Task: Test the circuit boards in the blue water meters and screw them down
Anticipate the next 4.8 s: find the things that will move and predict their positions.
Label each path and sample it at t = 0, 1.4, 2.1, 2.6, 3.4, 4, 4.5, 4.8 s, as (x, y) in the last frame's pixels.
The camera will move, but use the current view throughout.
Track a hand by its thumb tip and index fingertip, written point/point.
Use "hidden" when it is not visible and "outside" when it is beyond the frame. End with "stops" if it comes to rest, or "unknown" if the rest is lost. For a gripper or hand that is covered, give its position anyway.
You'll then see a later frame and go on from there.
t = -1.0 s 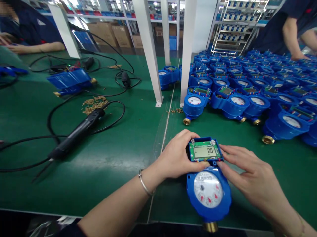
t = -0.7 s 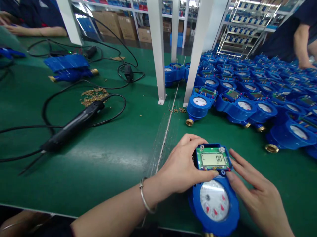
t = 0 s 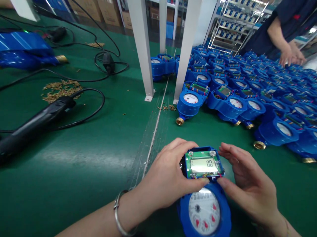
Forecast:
left hand: (205, 181)/(201, 150) (205, 179)/(205, 149) (207, 180)/(205, 150) (209, 180)/(204, 151) (206, 175)/(194, 145) (205, 175)/(195, 144) (207, 177)/(201, 147) (207, 177)/(202, 147)
right hand: (221, 179)/(231, 152) (224, 168)/(212, 147) (224, 177)/(213, 146) (221, 181)/(225, 150) (230, 229)/(207, 183) (212, 221)/(210, 177) (230, 223)/(212, 179) (230, 216)/(211, 177)

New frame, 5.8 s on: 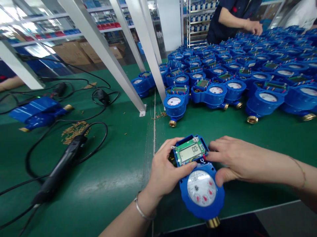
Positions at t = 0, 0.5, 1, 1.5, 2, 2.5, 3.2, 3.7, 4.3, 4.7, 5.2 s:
blue water meter with LCD circuit board: (198, 172) (197, 174) (198, 172) (198, 173) (197, 172) (197, 173) (197, 173) (197, 173) (197, 173) (197, 170) (195, 165)
right hand: (214, 187)/(205, 165) (218, 194)/(199, 167) (212, 200)/(210, 163) (205, 167)/(209, 168) (204, 159)/(209, 165) (205, 159)/(206, 161) (208, 155)/(213, 164) (205, 162)/(209, 163) (209, 157)/(192, 132) (205, 161)/(190, 134) (205, 158)/(205, 150)

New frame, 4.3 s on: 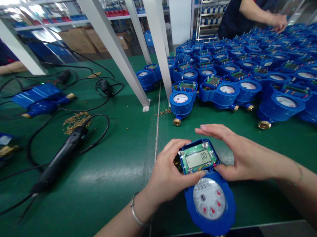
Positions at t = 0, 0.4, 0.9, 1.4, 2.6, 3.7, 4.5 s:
blue water meter with LCD circuit board: (205, 180) (204, 177) (202, 171) (205, 174) (205, 182) (199, 182) (201, 183)
left hand: (205, 173)/(193, 145) (200, 170)/(193, 144) (201, 170)/(191, 142) (205, 174)/(195, 143) (210, 183)/(197, 149) (181, 163)/(184, 153) (190, 189)/(186, 164)
right hand: (218, 164)/(201, 135) (212, 167)/(198, 136) (214, 164)/(215, 156) (218, 166)/(213, 141) (221, 176)/(214, 136) (216, 178)/(206, 146) (219, 178)/(208, 144)

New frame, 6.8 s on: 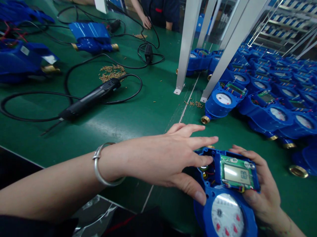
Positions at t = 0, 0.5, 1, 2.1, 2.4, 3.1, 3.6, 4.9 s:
left hand: (206, 200)/(214, 165) (205, 209)/(214, 164) (205, 201)/(217, 163) (211, 193)/(215, 170) (203, 192)/(215, 169) (204, 179)/(211, 168) (203, 186)/(209, 179) (198, 203)/(211, 179)

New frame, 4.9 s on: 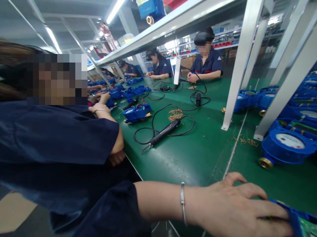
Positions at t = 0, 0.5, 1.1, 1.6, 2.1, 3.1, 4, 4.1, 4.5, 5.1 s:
left hand: outside/(291, 232) outside/(291, 227) outside/(294, 227) outside/(300, 231) outside/(292, 223) outside/(300, 230) outside/(284, 205) outside/(276, 194) outside/(299, 194) outside/(305, 204)

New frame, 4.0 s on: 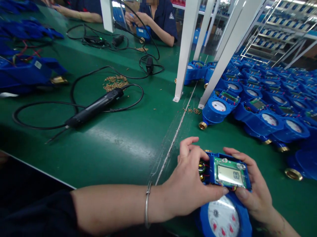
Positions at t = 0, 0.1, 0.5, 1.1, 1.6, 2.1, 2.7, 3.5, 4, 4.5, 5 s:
blue water meter with LCD circuit board: (223, 193) (223, 193) (222, 192) (222, 189) (221, 189) (218, 183) (224, 194) (225, 197) (229, 198) stops
left hand: (228, 199)/(208, 162) (228, 199)/(204, 156) (229, 197)/(217, 151) (227, 207)/(219, 156) (223, 174)/(213, 156) (217, 174)/(208, 160) (219, 167)/(211, 159) (219, 167)/(211, 159) (227, 193)/(219, 153) (231, 194)/(224, 154) (231, 197)/(225, 154)
right hand: (238, 190)/(233, 159) (238, 190)/(233, 159) (236, 189)/(232, 159) (236, 188)/(232, 162) (235, 188)/(231, 162) (234, 191)/(229, 162) (230, 189)/(229, 158) (240, 187)/(232, 157) (235, 187)/(231, 156) (247, 194)/(233, 155) (230, 190)/(231, 155)

